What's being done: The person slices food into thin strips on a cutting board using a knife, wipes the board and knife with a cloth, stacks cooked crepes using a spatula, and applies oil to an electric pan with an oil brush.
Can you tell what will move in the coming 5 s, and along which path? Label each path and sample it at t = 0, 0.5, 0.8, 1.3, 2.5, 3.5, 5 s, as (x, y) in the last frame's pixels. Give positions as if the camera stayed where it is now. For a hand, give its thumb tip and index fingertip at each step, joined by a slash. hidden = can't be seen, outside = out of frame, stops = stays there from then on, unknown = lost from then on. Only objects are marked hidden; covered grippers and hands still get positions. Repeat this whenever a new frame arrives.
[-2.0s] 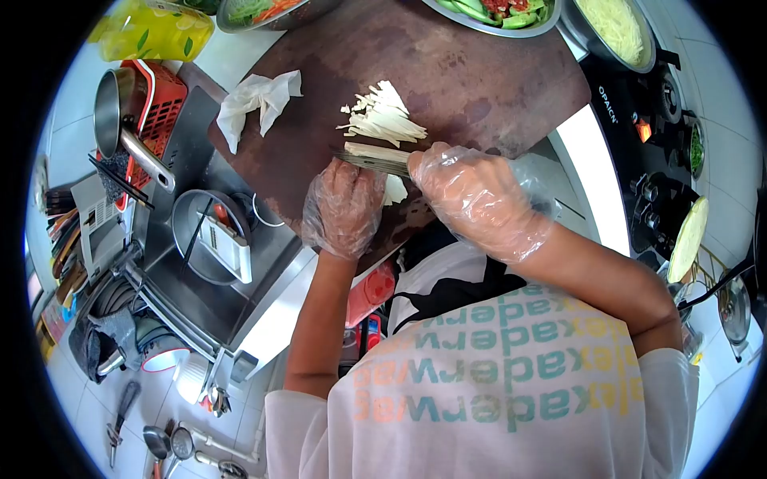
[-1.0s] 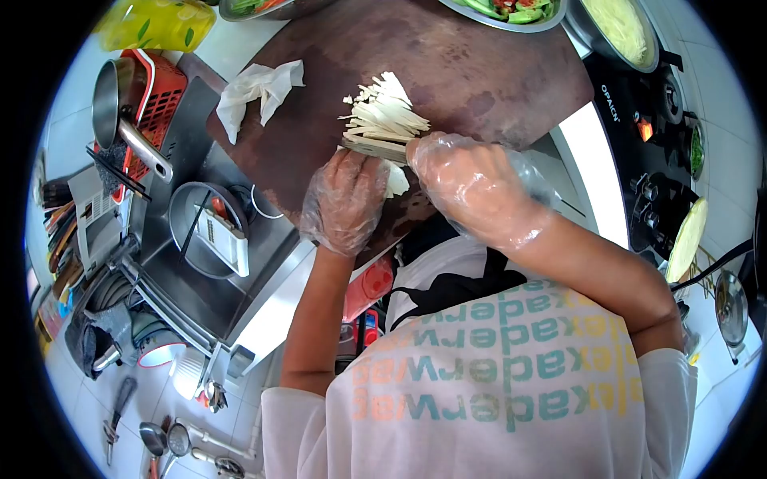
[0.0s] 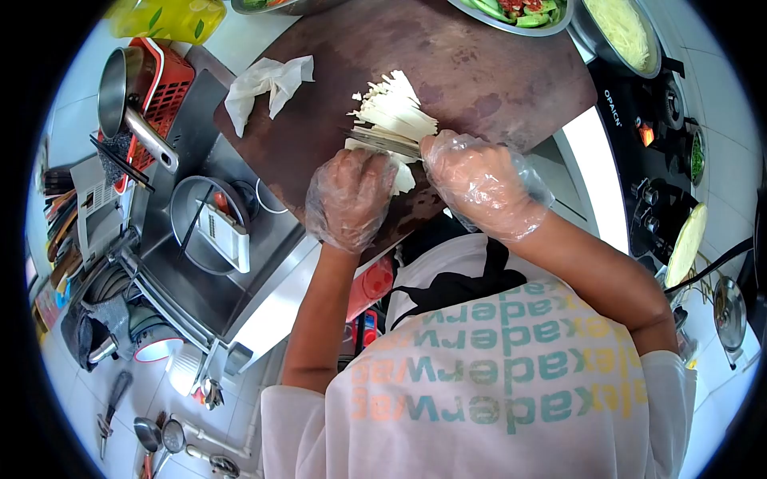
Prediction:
left hand: (386, 175)/(384, 159) (385, 177)/(387, 160) (384, 179)/(386, 160) (385, 174)/(385, 156) (385, 173)/(383, 161) (381, 184)/(381, 171) (380, 190)/(380, 176)
right hand: (440, 160)/(440, 155) (447, 170)/(442, 160) (431, 167)/(428, 161) (446, 176)/(438, 164) (445, 157)/(444, 153) (436, 175)/(442, 163) (438, 170)/(435, 162)

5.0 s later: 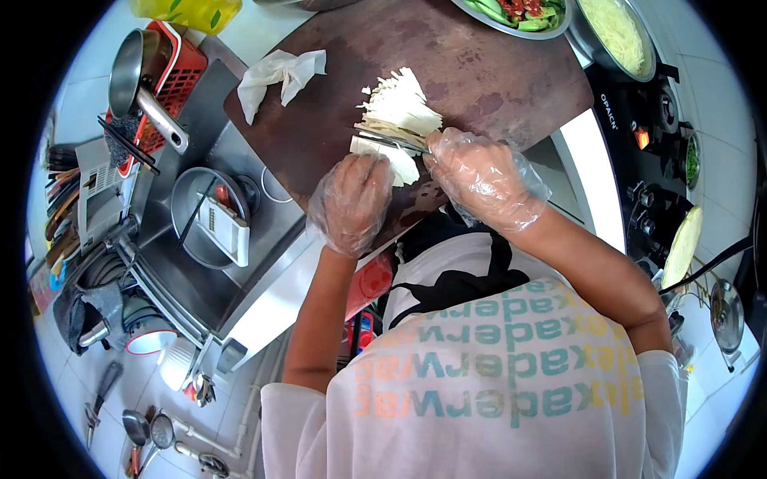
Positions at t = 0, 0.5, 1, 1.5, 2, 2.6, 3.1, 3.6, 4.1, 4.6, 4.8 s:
cleaver with black patterned blade: (398, 143) (391, 150) (394, 151) (394, 146) (392, 157) (394, 151) (385, 156) (392, 162) (389, 157) (389, 168) (389, 158)
left hand: (386, 180)/(387, 165) (385, 185)/(390, 170) (383, 189)/(389, 172) (384, 187)/(390, 170) (385, 185)/(390, 169) (384, 187)/(388, 171) (384, 186)/(387, 172) (387, 188)/(386, 171) (387, 190)/(388, 177) stops
right hand: (443, 160)/(440, 153) (440, 171)/(433, 164) (445, 172)/(438, 162) (440, 161)/(439, 157) (445, 178)/(438, 167) (444, 170)/(439, 162) (432, 179)/(425, 171) (446, 181)/(439, 171) (438, 173)/(433, 167) (437, 185)/(434, 178) (436, 171)/(435, 167)

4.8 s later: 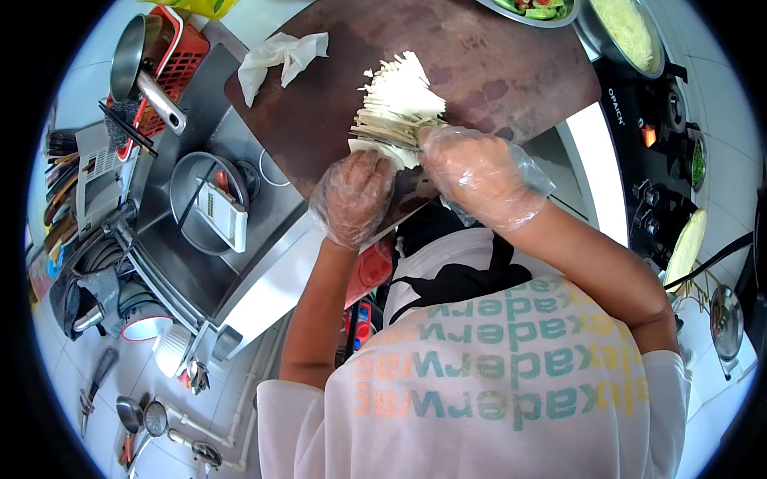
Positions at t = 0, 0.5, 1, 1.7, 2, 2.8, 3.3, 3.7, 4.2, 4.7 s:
cleaver with black patterned blade: (389, 140) (387, 146) (392, 146) (393, 142) (390, 149) (393, 147) (390, 149) (383, 149) (389, 158) (396, 153)
right hand: (438, 155)/(437, 151) (439, 164)/(434, 158) (448, 163)/(443, 155) (449, 156)/(446, 150) (444, 167)/(432, 153) (447, 163)/(443, 157) (442, 164)/(434, 155) (426, 166)/(433, 158) (440, 173)/(438, 169) (430, 168)/(443, 158)

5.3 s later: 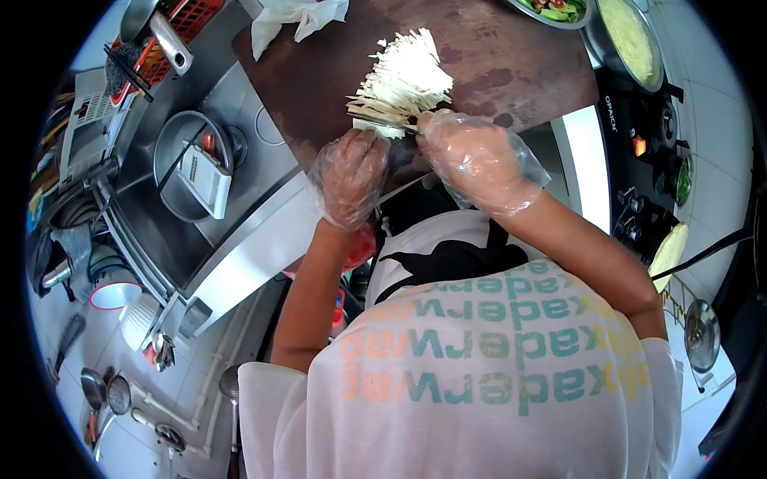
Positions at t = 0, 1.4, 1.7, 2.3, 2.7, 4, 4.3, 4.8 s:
cleaver with black patterned blade: (388, 122) (384, 132) (381, 137) (449, 105) (460, 117) (457, 66) (433, 81) (466, 85)
pale tofu sheet strips: (401, 81) (399, 86) (399, 86) (399, 86) (399, 86) (401, 74) (392, 71) (422, 67)
left hand: (380, 161)/(387, 142) (364, 159)/(362, 151) (357, 157)/(353, 151) (329, 133)/(367, 117) (344, 79)/(412, 76) (415, 86)/(360, 79) (433, 73)/(374, 56) (462, 69)/(415, 36)
right hand: (435, 140)/(432, 136) (426, 147)/(425, 145) (419, 151)/(426, 144) (485, 101)/(474, 128) (486, 118)/(465, 133) (471, 71)/(476, 82) (431, 98)/(443, 100) (468, 103)/(473, 103)

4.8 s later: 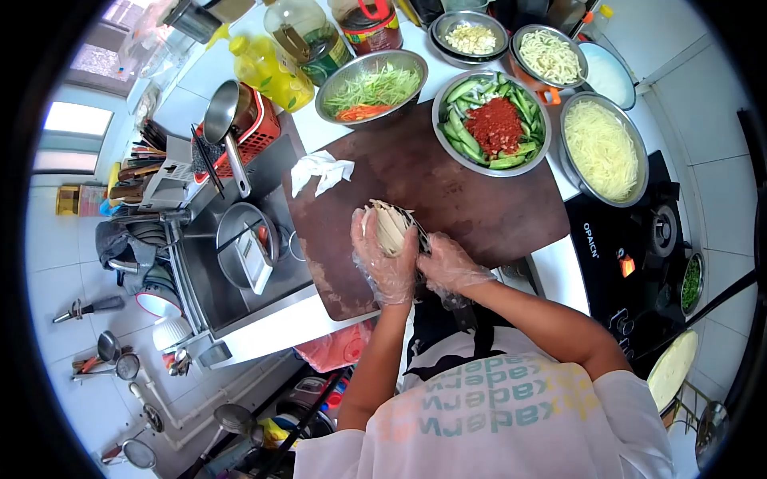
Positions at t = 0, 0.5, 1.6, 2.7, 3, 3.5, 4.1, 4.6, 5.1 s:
cleaver with black patterned blade: (421, 239) (400, 153) (439, 138) (498, 245) (498, 245) (491, 226) (486, 227) (482, 238) (478, 238)
pale tofu sheet strips: (389, 226) (374, 116) (365, 107) stops
left hand: (411, 230)/(373, 210) (389, 123)/(360, 91) (377, 100)/(382, 92) (407, 233)/(401, 216) (409, 241)/(406, 227) (347, 109)/(342, 99) (366, 90)/(369, 81) (371, 88)/(371, 83) (348, 151)/(340, 152)
right hand: (416, 256)/(429, 252) (379, 167)/(391, 167) (461, 147)/(473, 152) (515, 258)/(515, 255) (517, 258)/(518, 256) (511, 244)/(505, 244) (501, 248)/(506, 244) (501, 261)/(504, 252) (496, 262)/(501, 256)

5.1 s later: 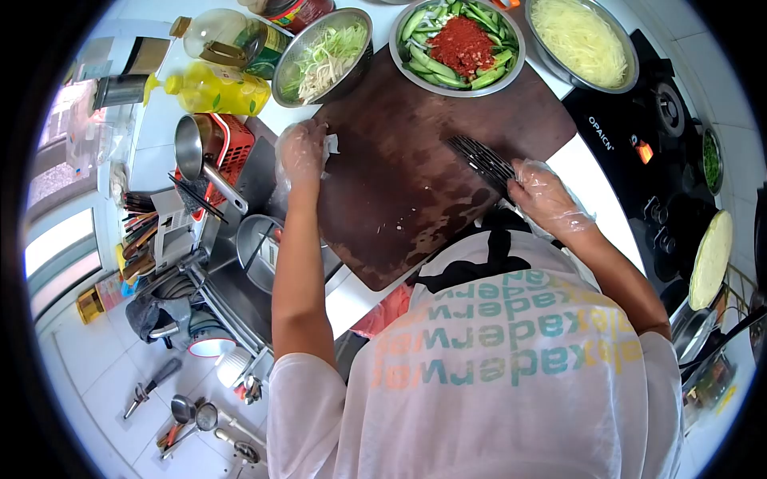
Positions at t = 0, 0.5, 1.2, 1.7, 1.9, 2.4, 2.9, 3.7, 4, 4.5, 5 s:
white wiping cloth: (328, 145) (328, 145) (328, 145) (328, 145) (328, 145) (328, 145) (328, 145) (328, 145) (308, 156) (436, 191) (423, 205)
left hand: (323, 127)/(316, 131) (298, 120)/(293, 120) (371, 173)/(371, 165) (405, 195)/(400, 195) (371, 231)/(365, 229) (393, 230)/(386, 228) (394, 225)/(389, 224) (497, 382)/(507, 348) (327, 150)/(301, 143) (447, 214)/(447, 201) (419, 229)/(418, 216)

